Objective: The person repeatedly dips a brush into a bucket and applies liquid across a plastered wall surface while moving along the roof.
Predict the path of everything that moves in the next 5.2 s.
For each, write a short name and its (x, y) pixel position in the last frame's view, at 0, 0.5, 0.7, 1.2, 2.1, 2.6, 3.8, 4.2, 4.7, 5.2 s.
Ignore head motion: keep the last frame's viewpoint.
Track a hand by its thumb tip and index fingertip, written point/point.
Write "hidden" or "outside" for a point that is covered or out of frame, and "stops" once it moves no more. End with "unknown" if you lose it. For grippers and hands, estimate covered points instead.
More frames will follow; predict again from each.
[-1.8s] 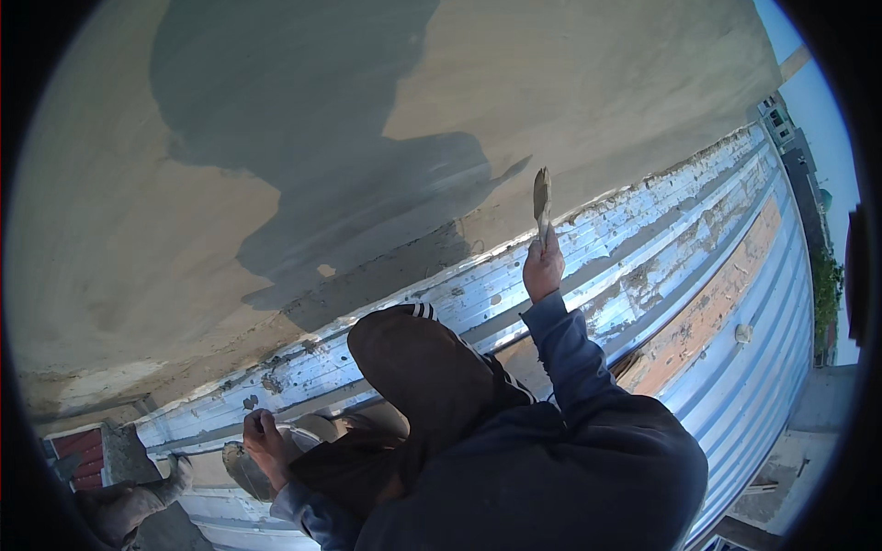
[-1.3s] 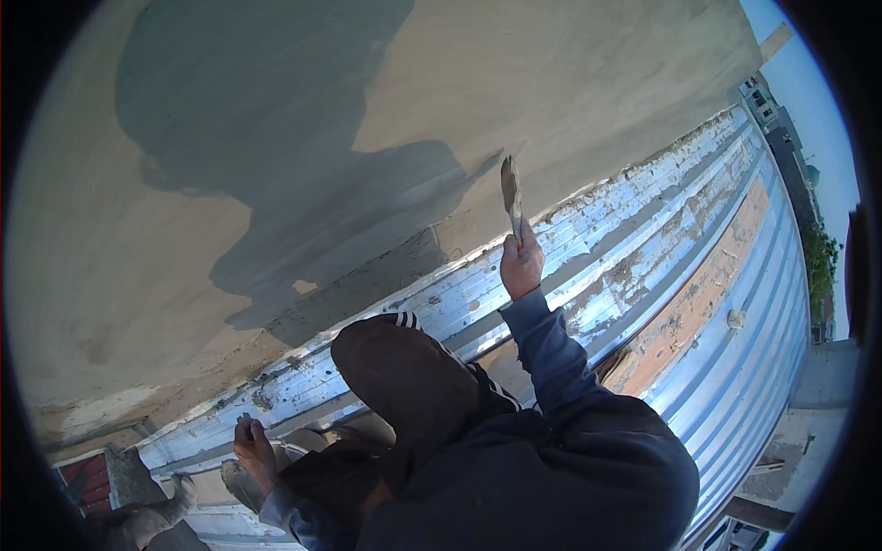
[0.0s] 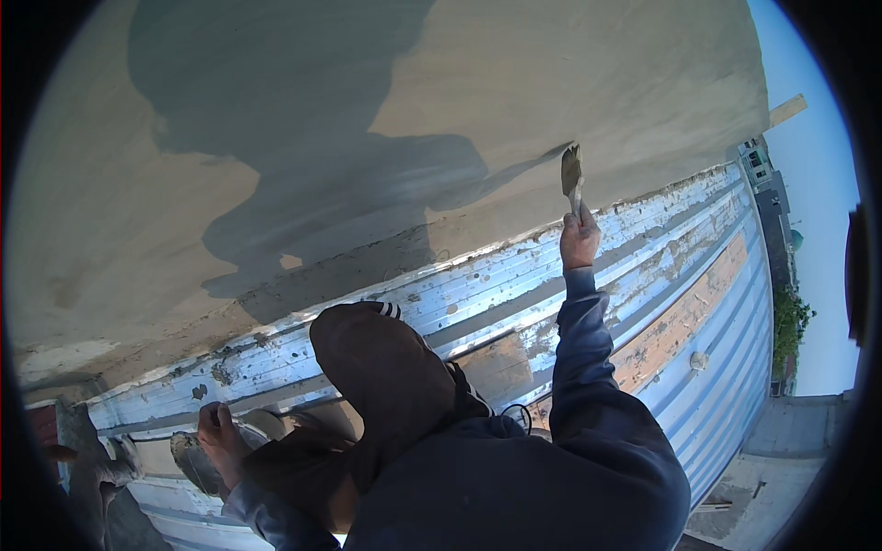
paintbrush with red-tipped handle: (573, 189) (474, 213) (530, 197) (235, 385) (249, 455) (196, 323) (252, 298) (295, 278) (446, 246) (236, 433)
left hand: (220, 406)/(217, 405) (228, 408)/(227, 408) (233, 415)/(230, 414) (301, 437)/(300, 427) (233, 464)/(228, 459) (235, 453)/(230, 450) (233, 436)/(228, 431) (231, 407)/(230, 402) (244, 380)/(243, 375) (267, 422)/(252, 411)
right hand: (567, 210)/(571, 191) (476, 256)/(479, 232) (510, 225)/(519, 203) (253, 389)/(250, 376) (266, 451)/(258, 446) (213, 342)/(207, 323) (268, 325)/(266, 302) (281, 308)/(301, 279) (424, 268)/(445, 250) (241, 426)/(241, 419)

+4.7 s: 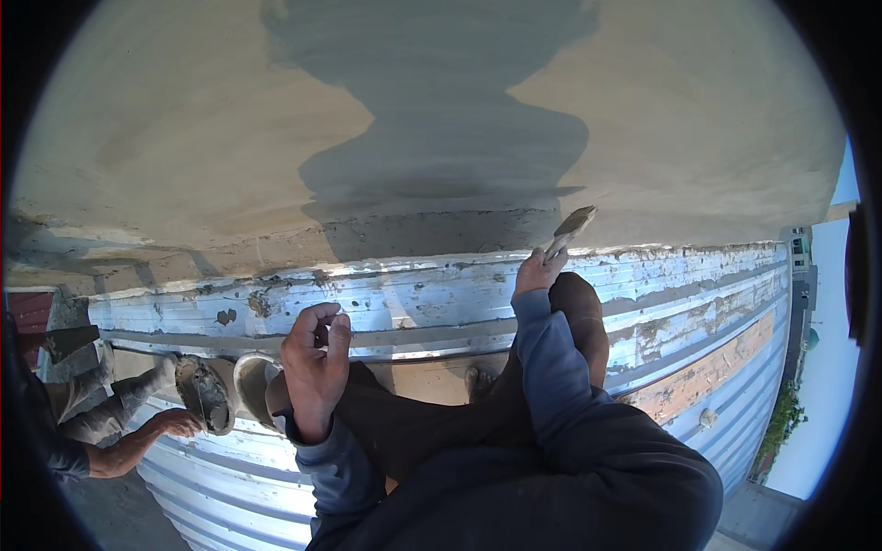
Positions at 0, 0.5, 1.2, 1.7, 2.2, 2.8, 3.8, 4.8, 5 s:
paintbrush with red-tipped handle: (564, 236) (268, 373) (261, 377) (309, 243) (268, 272) (546, 239) (562, 239) (562, 216) (492, 239)
left hand: (342, 318)/(337, 312) (374, 377)/(353, 360) (309, 386)/(298, 374) (343, 366)/(328, 354) (339, 357)/(330, 346) (333, 329)/(328, 319) (366, 314)/(359, 309) (379, 311)/(370, 304) (378, 308)/(370, 302)
right hand: (537, 250)/(559, 239) (277, 367)/(277, 359) (277, 384)/(270, 372) (330, 276)/(329, 248) (285, 302)/(280, 275) (525, 261)/(541, 244) (542, 251)/(556, 238) (538, 231)/(550, 212) (479, 273)/(491, 253)

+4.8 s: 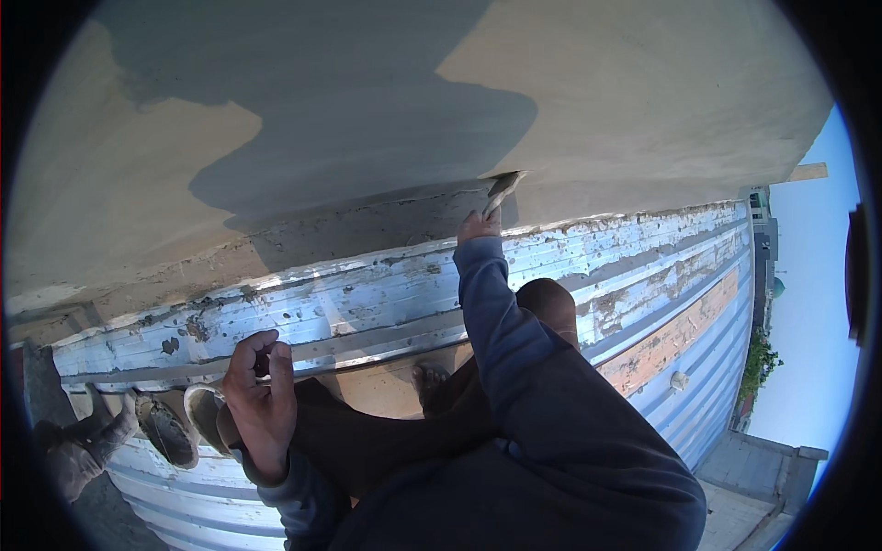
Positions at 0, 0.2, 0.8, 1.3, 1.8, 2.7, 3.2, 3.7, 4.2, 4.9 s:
paintbrush with red-tipped handle: (496, 197) (419, 230) (381, 233) (225, 379) (222, 399) (352, 226) (461, 194) (509, 181) (504, 191) (394, 244)
left hand: (280, 350)/(273, 342) (281, 346)/(273, 338) (265, 372)/(257, 363) (265, 423)/(244, 410) (226, 475)/(215, 460) (227, 384)/(222, 375) (257, 330)/(254, 326) (260, 332)/(259, 327) (270, 343)/(265, 337) (271, 345)/(265, 339)
right hand: (470, 216)/(482, 194) (407, 271)/(419, 246) (381, 275)/(386, 245) (242, 383)/(238, 366) (230, 425)/(234, 421) (357, 255)/(365, 256) (438, 222)/(448, 222) (468, 217)/(475, 211) (471, 226)/(471, 223) (394, 276)/(398, 272)

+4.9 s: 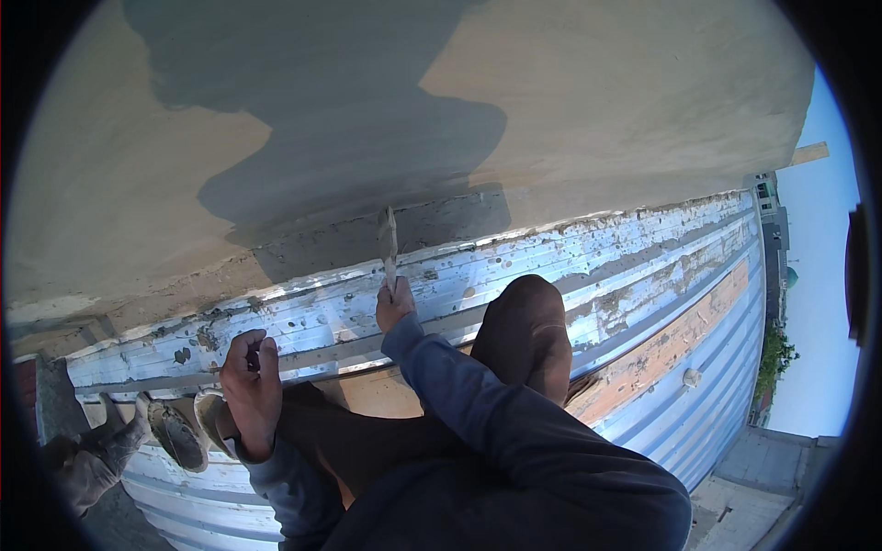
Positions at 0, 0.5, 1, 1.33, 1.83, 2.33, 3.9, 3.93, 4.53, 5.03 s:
paintbrush with red-tipped handle: (390, 252) (447, 215) (443, 217) (551, 180) (467, 198) (445, 209) (362, 233) (331, 243) (207, 284) (452, 212)
left hand: (265, 342)/(262, 338) (264, 345)/(261, 340) (266, 341)/(263, 336) (259, 340)/(255, 334) (256, 340)/(253, 336) (258, 345)/(256, 342) (260, 373)/(250, 365) (258, 377)/(248, 369) (232, 398)/(227, 391) (247, 368)/(241, 359)
right hand: (391, 282)/(395, 279) (450, 236)/(457, 236) (458, 244)/(463, 243) (525, 198)/(525, 202) (453, 234)/(458, 231) (424, 248)/(431, 242) (362, 256)/(375, 250) (327, 271)/(341, 262) (225, 308)/(230, 298) (425, 239)/(434, 239)

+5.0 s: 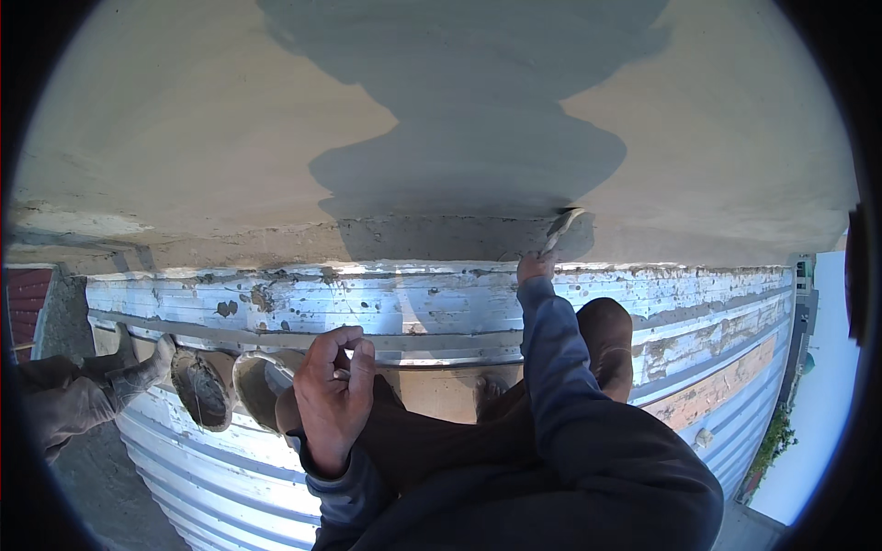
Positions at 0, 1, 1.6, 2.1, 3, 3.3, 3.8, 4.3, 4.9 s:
paintbrush with red-tipped handle: (555, 233) (573, 218) (648, 218) (448, 293) (277, 375) (277, 374) (283, 401) (355, 285) (46, 239)
left hand: (363, 349)/(354, 338) (309, 315)/(304, 314) (281, 330)/(275, 329) (338, 365)/(324, 355) (330, 446)/(306, 431) (311, 441)/(294, 429) (302, 418)/(292, 408) (281, 388)/(275, 381) (315, 355)/(300, 349)
right hand: (524, 252)/(532, 254) (565, 262)/(569, 251) (633, 254)/(642, 236) (475, 323)/(470, 306) (283, 392)/(288, 390) (284, 390)/(289, 388) (301, 389)/(289, 377) (358, 324)/(368, 306) (111, 323)/(81, 274)

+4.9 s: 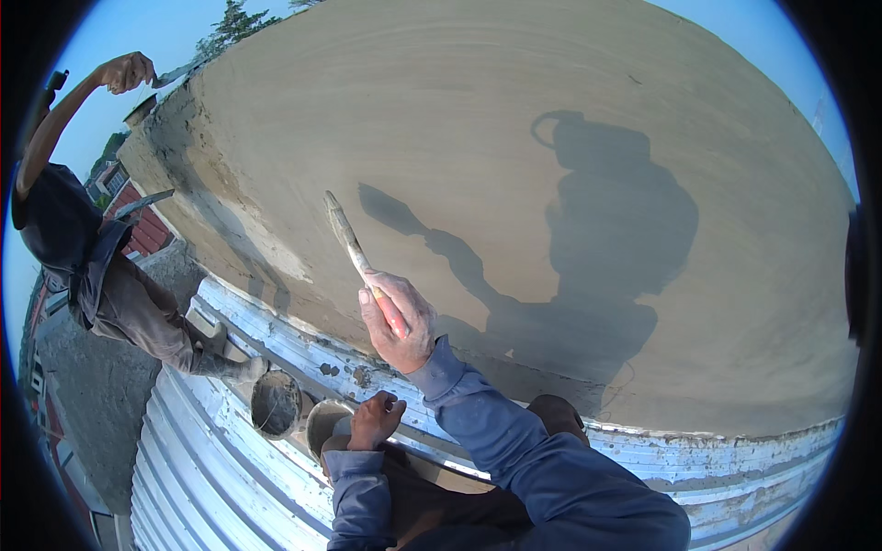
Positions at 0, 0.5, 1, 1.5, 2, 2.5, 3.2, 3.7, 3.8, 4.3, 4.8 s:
paintbrush with red-tipped handle: (358, 256) (635, 312) (758, 312) (784, 319) (823, 349) (785, 272) (760, 303) (777, 242) (775, 230) (822, 234) hidden
left hand: (401, 404)/(390, 401) (394, 400)/(386, 398) (388, 390)/(380, 389) (385, 388)/(379, 388) (391, 387)/(385, 386) (398, 380)/(391, 380) (400, 382)/(393, 382) (404, 380)/(396, 379) (404, 379)/(396, 379) (407, 384)/(399, 381) (404, 388)/(396, 386)
right hand: (367, 300)/(373, 278) (632, 361)/(646, 341) (762, 359)/(763, 342) (767, 342)/(779, 338) (816, 352)/(819, 348) (783, 308)/(789, 299) (759, 335)/(770, 331) (762, 270)/(781, 265) (769, 265)/(784, 260) (812, 253)/(818, 253) unknown

